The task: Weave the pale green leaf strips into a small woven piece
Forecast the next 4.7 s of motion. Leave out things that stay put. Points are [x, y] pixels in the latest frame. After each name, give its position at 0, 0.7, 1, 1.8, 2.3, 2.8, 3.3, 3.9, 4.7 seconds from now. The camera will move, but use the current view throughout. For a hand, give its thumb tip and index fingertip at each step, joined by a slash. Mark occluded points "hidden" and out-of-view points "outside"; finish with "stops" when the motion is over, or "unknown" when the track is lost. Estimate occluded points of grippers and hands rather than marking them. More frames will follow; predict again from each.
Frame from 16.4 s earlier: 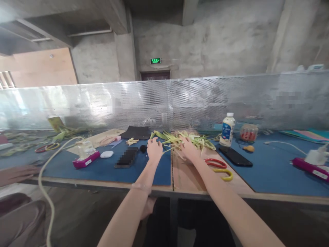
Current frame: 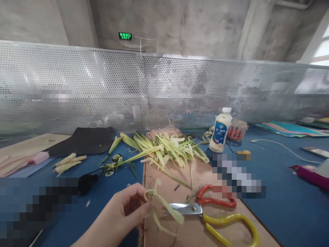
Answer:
knotted pale green leaf strips: [157, 201] [157, 201] [157, 201] [157, 200] [152, 197] [146, 185] [147, 189] [148, 186] [143, 190]
left hand: [157, 202]/[149, 208] [155, 203]/[148, 208] [157, 203]/[147, 206] [157, 201]/[148, 205] [153, 194]/[148, 197] [147, 188]/[144, 193] [150, 194]/[145, 196] [148, 188]/[147, 189] [154, 190]/[147, 195]

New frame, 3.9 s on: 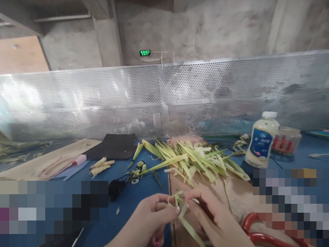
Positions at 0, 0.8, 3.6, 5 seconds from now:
knotted pale green leaf strips: [180, 203] [176, 208] [176, 212] [177, 213]
left hand: [181, 206]/[178, 205] [189, 211]/[178, 215] [184, 209]/[178, 210] [184, 209]/[178, 210]
right hand: [189, 201]/[186, 206] [198, 218]/[189, 204] unknown

